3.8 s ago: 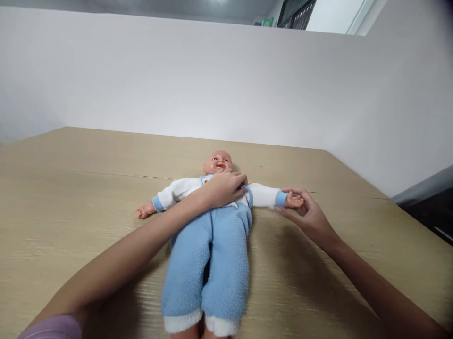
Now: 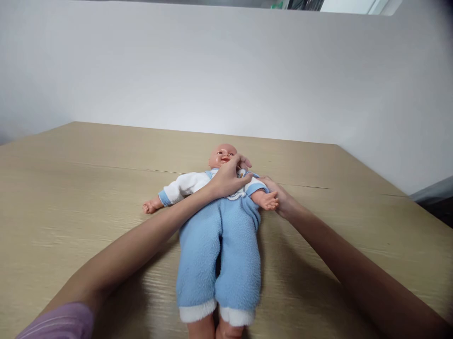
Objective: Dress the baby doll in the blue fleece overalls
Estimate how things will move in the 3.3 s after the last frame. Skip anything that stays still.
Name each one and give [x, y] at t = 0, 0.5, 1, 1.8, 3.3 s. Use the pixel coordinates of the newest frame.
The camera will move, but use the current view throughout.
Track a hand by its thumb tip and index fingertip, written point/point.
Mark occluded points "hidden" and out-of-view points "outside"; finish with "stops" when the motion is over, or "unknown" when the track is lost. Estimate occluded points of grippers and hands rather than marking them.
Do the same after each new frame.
left hand: [251, 174]/[250, 167] [241, 165]/[242, 162] [241, 172]/[244, 168] [247, 172]/[244, 171] [199, 191]/[197, 195]

